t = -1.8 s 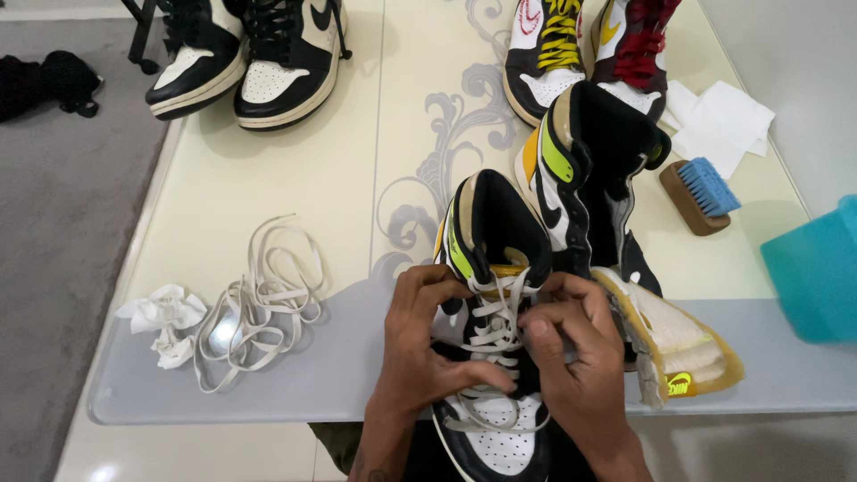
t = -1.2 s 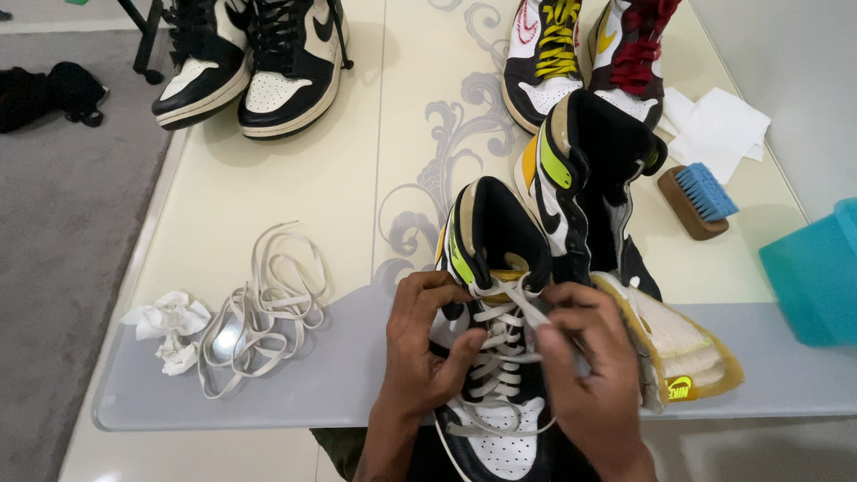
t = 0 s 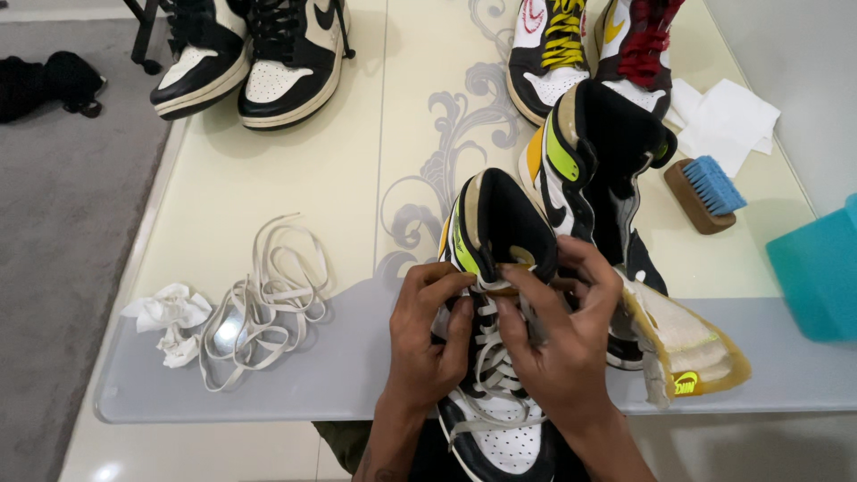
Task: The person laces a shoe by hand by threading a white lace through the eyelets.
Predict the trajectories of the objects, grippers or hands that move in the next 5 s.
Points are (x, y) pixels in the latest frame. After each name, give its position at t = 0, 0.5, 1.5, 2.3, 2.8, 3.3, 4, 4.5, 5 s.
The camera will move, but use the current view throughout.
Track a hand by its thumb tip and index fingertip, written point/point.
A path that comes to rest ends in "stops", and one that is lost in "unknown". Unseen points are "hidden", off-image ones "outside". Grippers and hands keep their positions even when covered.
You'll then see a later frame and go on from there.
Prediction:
left hand: (463, 300)/(468, 279) (465, 302)/(467, 280) (477, 299)/(466, 280) (491, 301)/(476, 291) (486, 300)/(479, 305) (472, 302)/(450, 331) (475, 314)/(456, 344) (466, 338)/(450, 361) (473, 297)/(471, 314)
right hand: (510, 298)/(509, 271) (514, 291)/(498, 286) (528, 328)/(514, 332) (516, 347)/(503, 302) (531, 345)/(553, 326) (526, 343)/(583, 288) (522, 341)/(572, 280) stops

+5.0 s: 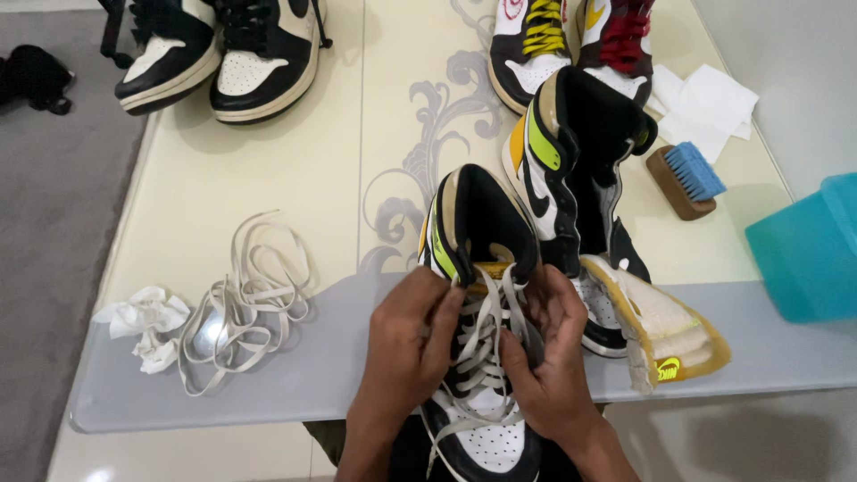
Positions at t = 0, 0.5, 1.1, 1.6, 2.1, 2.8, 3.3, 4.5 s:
left hand: (454, 291)/(453, 308) (453, 309)/(433, 311) (439, 331)/(426, 347) (452, 308)/(444, 316) (455, 303)/(436, 296) (439, 318)/(431, 323) (444, 299)/(448, 296) (422, 289)/(420, 312)

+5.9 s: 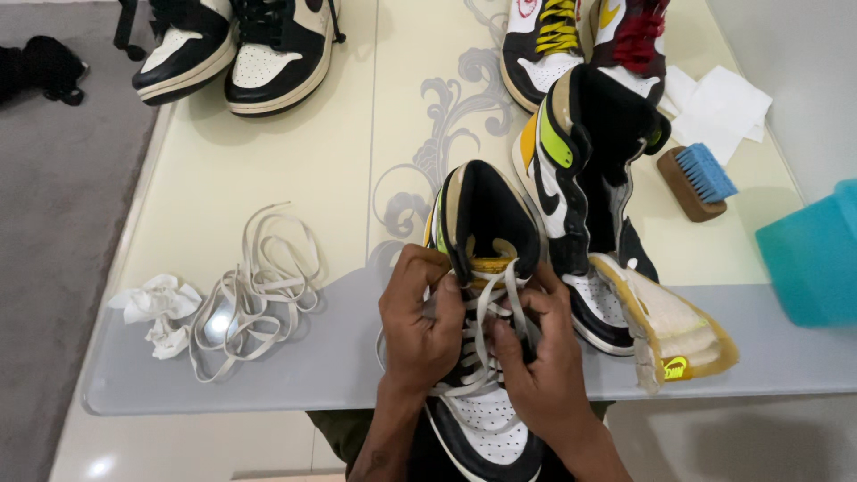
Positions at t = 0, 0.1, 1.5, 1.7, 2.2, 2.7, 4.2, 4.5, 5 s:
white shoelace: (483, 332) (483, 333) (492, 329) (494, 327) (501, 329) (508, 330) (486, 324) stops
left hand: (446, 275)/(443, 295) (442, 279)/(439, 299) (470, 293)/(462, 294) (452, 301)/(459, 300) (468, 312)/(462, 288) (512, 348)/(485, 318) (408, 290)/(410, 285) (363, 305)/(401, 269) (452, 266)/(471, 237)
right hand: (502, 323)/(508, 303) (502, 324)/(508, 301) (522, 336)/(521, 330) (502, 364)/(493, 349) (599, 406)/(562, 403) (581, 420)/(566, 441) (551, 302)/(550, 276) (534, 279)/(535, 274) (526, 275)/(534, 286)

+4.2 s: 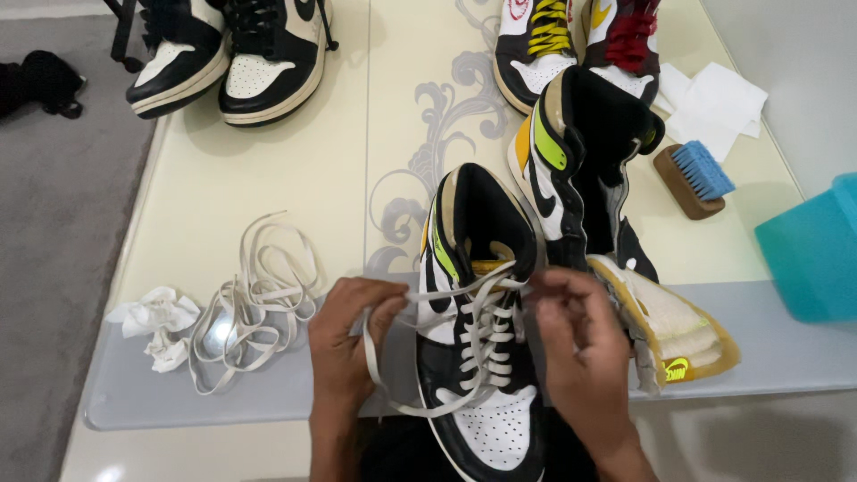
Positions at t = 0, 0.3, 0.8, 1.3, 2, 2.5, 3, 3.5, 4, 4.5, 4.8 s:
left hand: (403, 298)/(405, 293) (359, 313)/(396, 276) (446, 272)/(463, 243) (445, 273)/(461, 245) (442, 274)/(461, 247) (440, 274)/(458, 246) (441, 277)/(457, 246) stops
right hand: (547, 305)/(545, 279) (529, 284)/(530, 278) (521, 279)/(529, 290) (512, 282)/(523, 281) (513, 288)/(531, 289) (523, 279)/(530, 275) (546, 293)/(541, 288) (521, 309)/(520, 316) (521, 286)/(530, 293) (521, 314)/(535, 340) (523, 287)/(535, 299)

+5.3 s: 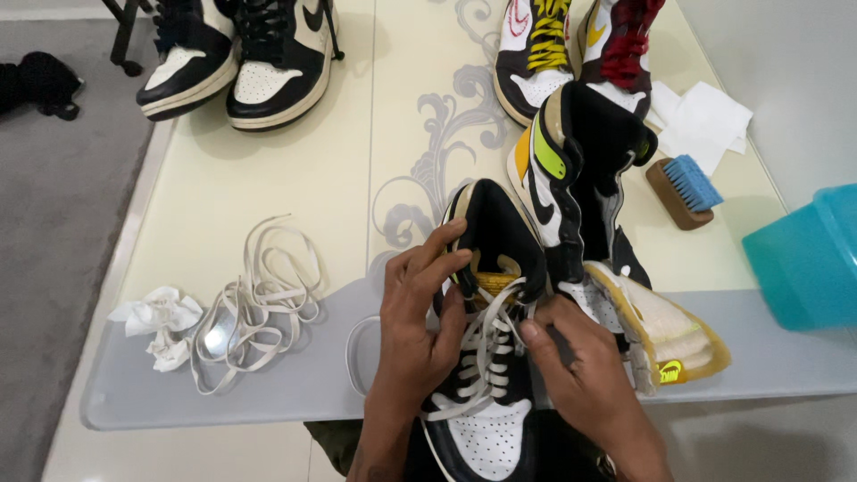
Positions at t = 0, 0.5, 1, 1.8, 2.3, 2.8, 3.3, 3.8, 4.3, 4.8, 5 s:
right hand: (530, 326)/(530, 340) (534, 313)/(543, 333) (529, 338)/(527, 350) (534, 349)/(538, 361) (539, 304)/(549, 326) (534, 336)/(537, 352) (532, 339)/(535, 364) (538, 303)/(544, 302) (539, 347)/(550, 379) (540, 311)/(536, 343) (538, 318)/(536, 355)

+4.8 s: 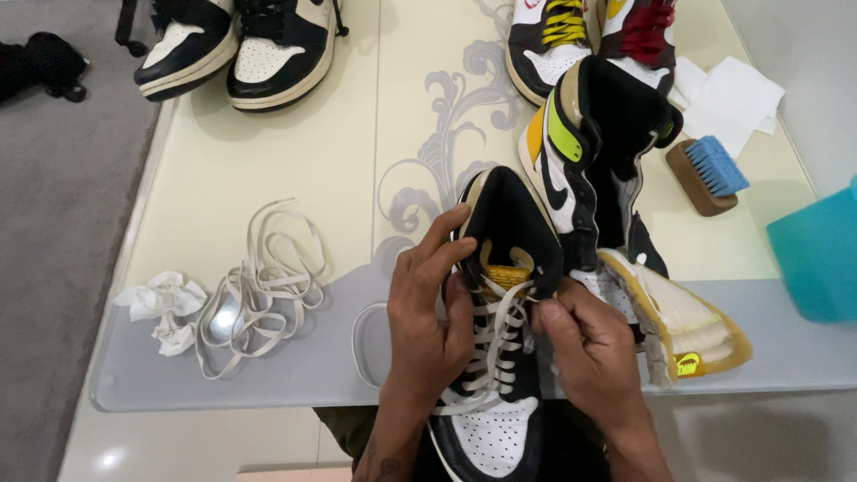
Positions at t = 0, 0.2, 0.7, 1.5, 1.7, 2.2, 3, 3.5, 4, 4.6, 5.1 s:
left hand: (452, 275)/(470, 247) (451, 278)/(469, 246) (457, 277)/(465, 240) (464, 282)/(493, 275) (458, 289)/(480, 280) (497, 292)/(509, 279) (490, 286)/(506, 279) (482, 285)/(503, 278) (476, 293)/(502, 281) (481, 294)/(503, 284) (487, 292)/(506, 281)
right hand: (548, 302)/(544, 335) (546, 310)/(544, 348) (562, 314)/(548, 332) (573, 295)/(569, 256) (567, 287)/(573, 260) (565, 296)/(552, 277) (536, 305)/(541, 314) (538, 294)/(543, 297) (543, 297)/(549, 288) (541, 310)/(547, 327) (551, 312)/(546, 315)

